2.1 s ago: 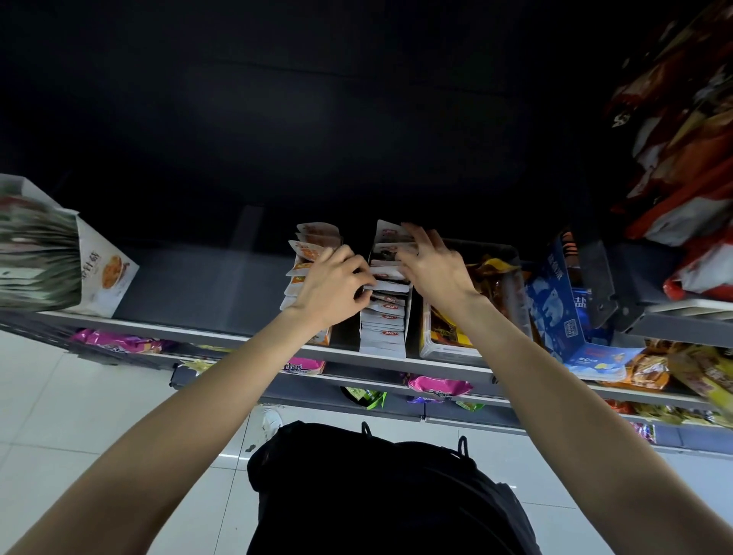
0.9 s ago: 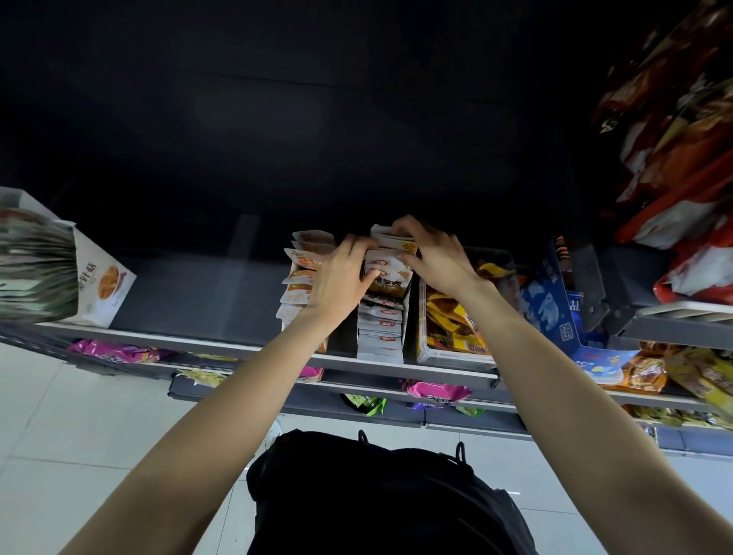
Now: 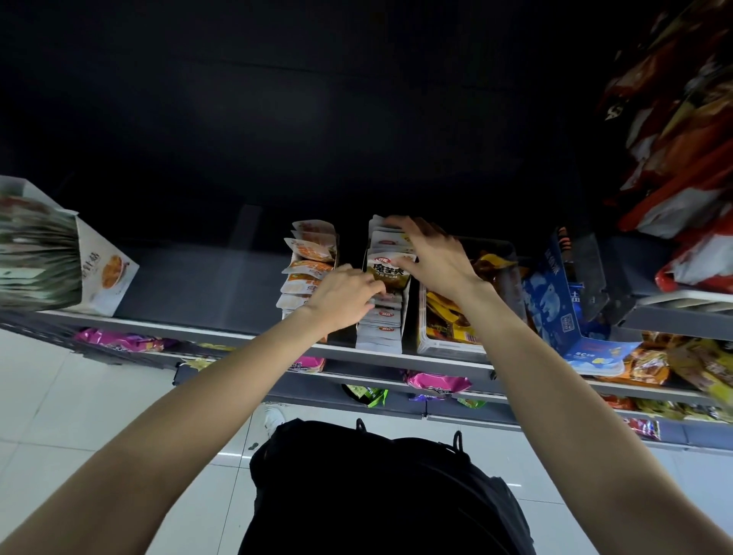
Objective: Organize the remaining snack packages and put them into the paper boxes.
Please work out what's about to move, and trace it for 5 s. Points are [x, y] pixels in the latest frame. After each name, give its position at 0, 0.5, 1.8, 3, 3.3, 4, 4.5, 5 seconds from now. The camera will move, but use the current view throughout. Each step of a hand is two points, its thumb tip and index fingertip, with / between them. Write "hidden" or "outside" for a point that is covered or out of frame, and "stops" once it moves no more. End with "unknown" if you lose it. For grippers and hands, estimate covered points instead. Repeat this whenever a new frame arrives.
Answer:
left hand: [381, 297]/[388, 278] [378, 285]/[379, 264] [385, 300]/[384, 286] [382, 311]/[375, 279] [389, 311]/[356, 284] [367, 296]/[363, 265] [384, 288]/[366, 259] [372, 267]/[370, 244]
right hand: [396, 256]/[391, 214] [393, 283]/[381, 234] [391, 293]/[380, 237] [420, 272]/[426, 238] [405, 313]/[418, 288] [410, 294]/[412, 258] [376, 299]/[410, 262] [392, 275]/[409, 247]

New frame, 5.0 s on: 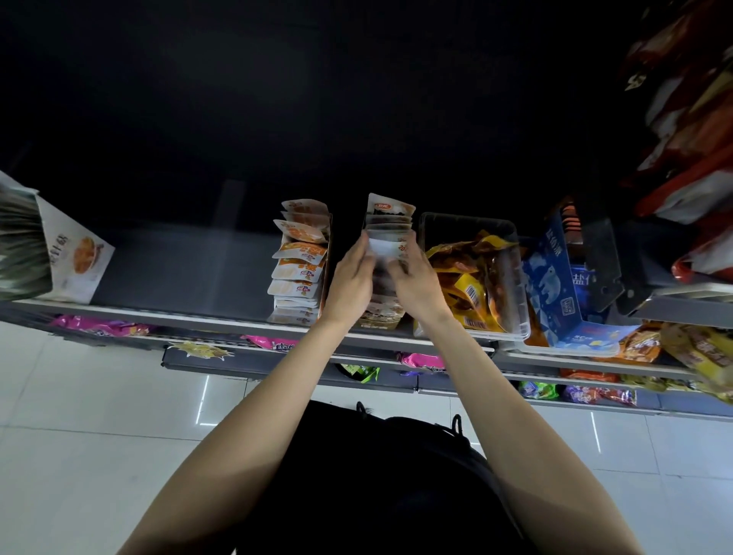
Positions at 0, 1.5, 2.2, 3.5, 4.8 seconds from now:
left hand: [369, 251]/[366, 226] [378, 231]/[377, 201] [386, 311]/[357, 246] [379, 257]/[361, 216] [375, 248]/[357, 221]
right hand: [390, 259]/[407, 228] [403, 236]/[410, 201] [393, 279]/[398, 237] [405, 238]/[409, 203] [395, 246]/[403, 205]

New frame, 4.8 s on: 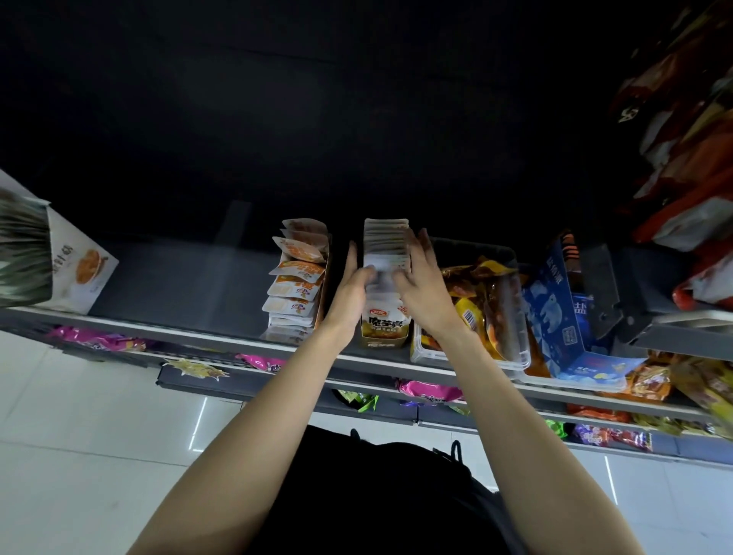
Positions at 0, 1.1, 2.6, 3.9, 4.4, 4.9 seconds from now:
left hand: [372, 269]/[356, 242] [385, 298]/[365, 272] [352, 295]/[350, 267] [285, 320]/[277, 294] [279, 291]/[281, 281] [272, 335]/[274, 306]
right hand: [392, 267]/[402, 228] [404, 298]/[412, 256] [408, 294]/[425, 250] [309, 266]/[301, 237] [297, 271]/[294, 232] [310, 274]/[304, 224]

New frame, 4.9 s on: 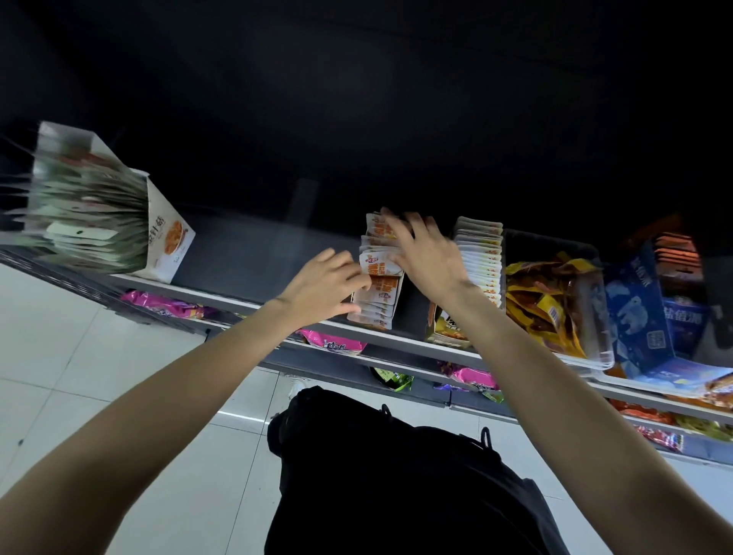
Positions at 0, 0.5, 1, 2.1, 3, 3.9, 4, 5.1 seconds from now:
left hand: [353, 316]/[357, 288] [348, 297]/[358, 289] [369, 259]/[366, 261] [372, 267]/[361, 224] [365, 266]/[347, 227] [372, 252]/[368, 215] [370, 252]/[368, 223] [378, 230]/[368, 195]
right hand: [393, 259]/[393, 209] [394, 259]/[393, 211] [397, 238]/[390, 206] [409, 248]/[416, 216] [400, 260]/[410, 232] [416, 213]/[405, 213] [415, 214]/[403, 211] [398, 246]/[412, 220]

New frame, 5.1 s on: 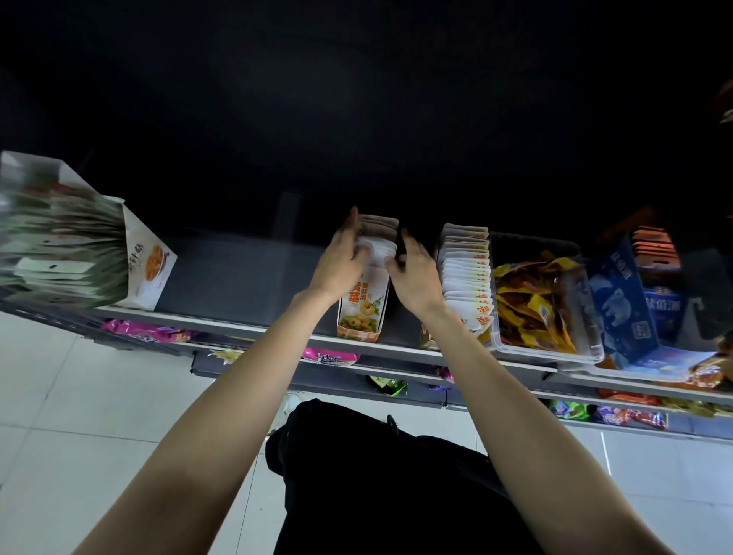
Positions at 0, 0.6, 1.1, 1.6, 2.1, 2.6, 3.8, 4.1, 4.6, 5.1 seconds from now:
bunch of pale green snack packets with red labels: [85, 252] [85, 252] [85, 252] [85, 252] [85, 252] [85, 252] [80, 253] [77, 250] [68, 249] [79, 251]
left hand: [366, 242]/[354, 207] [369, 261]/[355, 220] [361, 280]/[354, 237] [365, 288]/[346, 247] [364, 297]/[335, 256] [62, 319]/[36, 287] [29, 230]/[31, 231] [31, 219]/[21, 209] [52, 273]/[36, 246] [60, 261]/[60, 260]
right hand: [387, 256]/[399, 230] [369, 268]/[393, 228] [376, 280]/[397, 242] [379, 291]/[399, 258] [381, 302]/[403, 264] [194, 291]/[183, 272] [119, 243]/[93, 206] [102, 213]/[79, 188] [64, 200]/[82, 198] [64, 207]/[76, 198]

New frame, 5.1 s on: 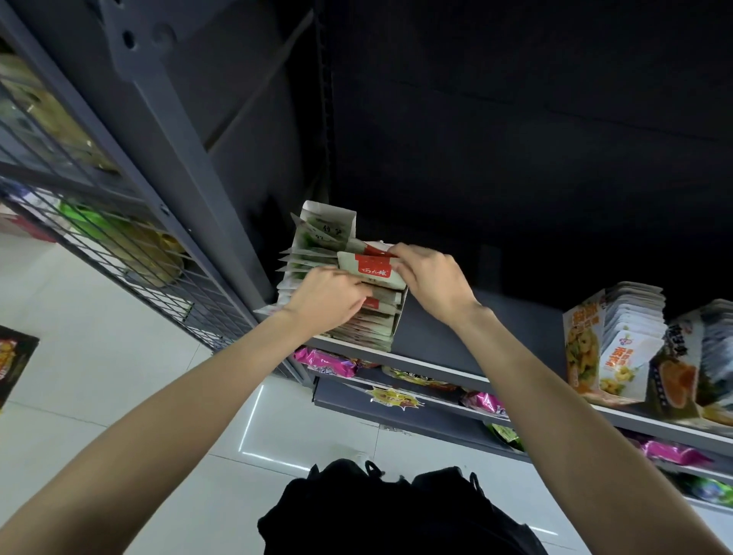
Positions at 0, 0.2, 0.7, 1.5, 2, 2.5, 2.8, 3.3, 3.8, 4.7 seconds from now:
left hand: [358, 304]/[362, 304] [358, 295]/[366, 285] [365, 326]/[367, 303] [357, 289]/[365, 286] [370, 311]/[358, 294] [355, 294]/[364, 276] [361, 321]/[365, 276] [375, 296]/[382, 272] [364, 270]/[372, 266] [367, 267]/[375, 261]
right hand: [391, 260]/[389, 250] [385, 293]/[390, 244] [392, 272]/[390, 244] [399, 268]/[381, 239] [392, 295]/[396, 293] [418, 262]/[416, 258] [398, 307]/[401, 288] [412, 281]/[420, 260] [408, 250]/[403, 247] [408, 251]/[397, 252]

